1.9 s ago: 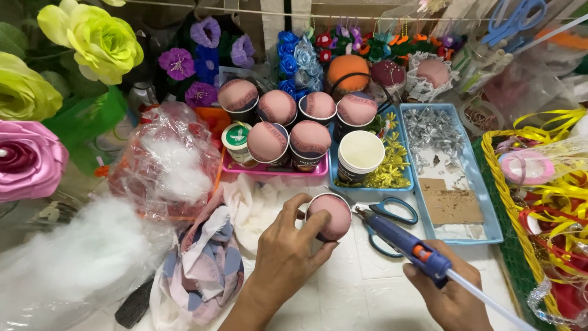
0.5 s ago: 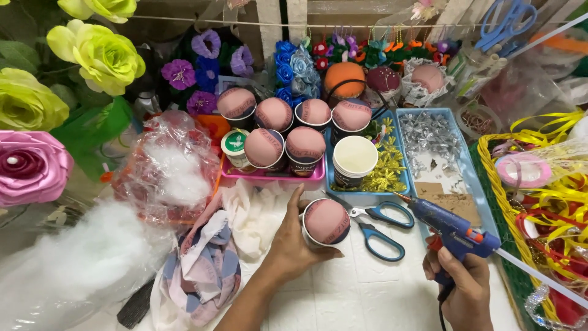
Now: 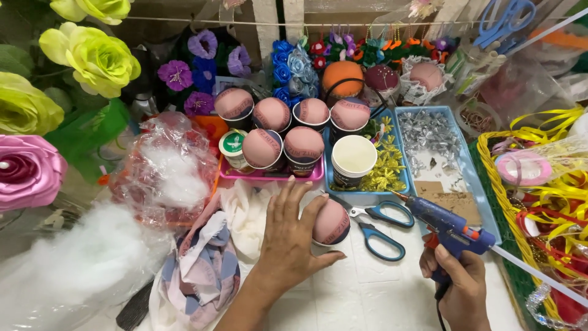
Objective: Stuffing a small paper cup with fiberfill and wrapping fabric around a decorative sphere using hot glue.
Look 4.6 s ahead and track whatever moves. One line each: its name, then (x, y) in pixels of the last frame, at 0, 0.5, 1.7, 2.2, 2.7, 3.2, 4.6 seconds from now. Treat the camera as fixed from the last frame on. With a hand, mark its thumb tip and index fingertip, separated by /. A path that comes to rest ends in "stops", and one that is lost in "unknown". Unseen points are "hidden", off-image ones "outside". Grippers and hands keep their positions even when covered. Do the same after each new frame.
blue hot glue gun: (450, 229) (439, 230) (387, 241) (383, 240) (381, 237) (378, 230) (386, 231)
left hand: (343, 256)/(324, 197) (335, 249)/(328, 213) (334, 240)/(331, 221) (335, 241)/(330, 222) (337, 241)/(331, 223) (334, 241)/(331, 225) (335, 247)/(330, 224)
right hand: (438, 246)/(425, 246) (427, 249)/(416, 245) (387, 260)/(390, 253) (383, 258)/(391, 258) (383, 254)/(382, 240) (379, 246)/(393, 249) (389, 247)/(395, 242)

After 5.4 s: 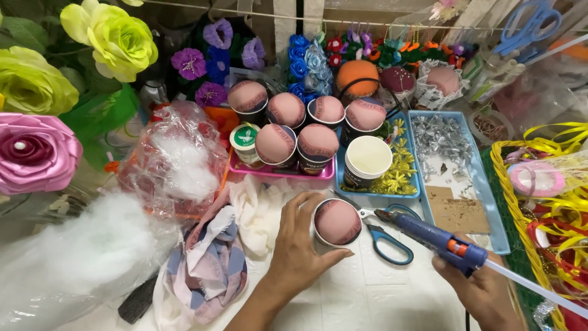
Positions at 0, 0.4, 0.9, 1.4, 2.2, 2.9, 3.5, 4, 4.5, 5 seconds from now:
paper cup with pink fabric ball: (337, 223) (336, 222) (333, 225) (340, 228) (341, 251) (336, 248) stops
blue hot glue gun: (441, 243) (450, 243) (451, 240) (450, 240) (418, 262) (402, 264) (400, 264) (394, 262) (392, 256) (390, 255)
left hand: (351, 251)/(321, 194) (339, 250)/(314, 177) (348, 255)/(322, 190) (354, 271)/(334, 195) (349, 265)/(343, 252) (336, 276)/(338, 234) (330, 269)/(340, 241) stops
right hand: (436, 256)/(437, 259) (444, 260)/(445, 248) (444, 257)/(439, 251) (442, 258)/(442, 248) (417, 282)/(416, 270) (402, 281)/(404, 265) (399, 281)/(403, 264) (394, 280)/(403, 269) (392, 271)/(394, 256) (392, 270)/(397, 262)

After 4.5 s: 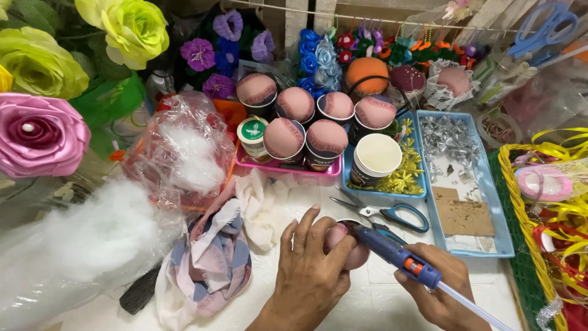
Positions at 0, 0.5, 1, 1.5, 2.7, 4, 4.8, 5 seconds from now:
paper cup with pink fabric ball: (345, 244) (346, 243) (345, 243) (341, 242) (344, 227) (349, 231) (346, 241) (345, 242)
blue hot glue gun: (398, 256) (397, 255) (401, 259) (418, 265) (443, 260) (437, 255) (410, 262) (400, 259)
left hand: (339, 268)/(350, 238) (338, 265)/(350, 237) (337, 266)/(349, 237) (336, 267)/(345, 235) (337, 254)/(339, 174) (342, 255)/(357, 212) (341, 248)/(352, 233) (345, 246)/(352, 232)
right hand: (398, 271)/(400, 256) (398, 270)/(403, 263) (400, 273)/(411, 269) (415, 279)/(424, 281) (431, 272)/(435, 268) (425, 267)/(429, 266) (405, 277)/(407, 263) (398, 272)/(400, 262)

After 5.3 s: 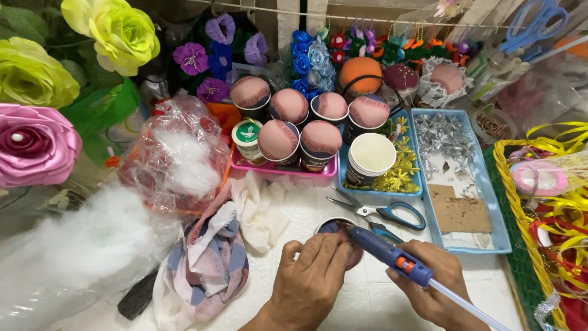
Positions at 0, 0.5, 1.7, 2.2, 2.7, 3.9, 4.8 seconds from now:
paper cup with pink fabric ball: (339, 243) (339, 242) (341, 243) (343, 242) (334, 228) (338, 230) (338, 243)
blue hot glue gun: (390, 255) (389, 256) (401, 259) (405, 261) (440, 260) (439, 252) (434, 256)
left hand: (352, 252)/(348, 242) (362, 248)/(349, 247) (340, 246)/(347, 241) (337, 250)/(348, 242) (343, 269)/(310, 203) (354, 272)/(338, 206) (331, 263)/(333, 241)
right hand: (390, 269)/(394, 258) (386, 269)/(399, 266) (401, 274)/(417, 276) (403, 278)/(424, 282) (431, 275)/(437, 270) (431, 266)/(438, 269) (424, 270)/(434, 274)

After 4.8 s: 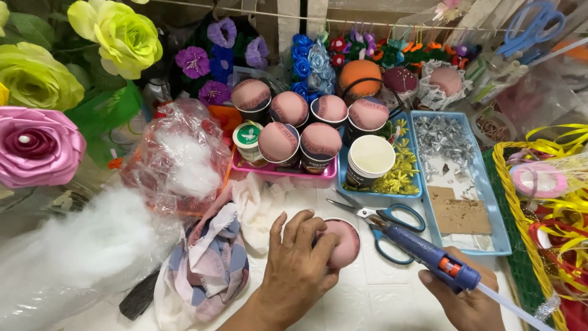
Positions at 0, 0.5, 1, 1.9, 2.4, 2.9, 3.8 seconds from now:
blue hot glue gun: (432, 257) (397, 263) (382, 260) (381, 259) (387, 259) (395, 261) (408, 269)
right hand: (422, 271)/(432, 275) (394, 280)/(398, 267) (379, 275)/(388, 263) (380, 274)/(390, 265) (384, 275)/(392, 259) (392, 278)/(403, 267) (405, 283)/(425, 287)

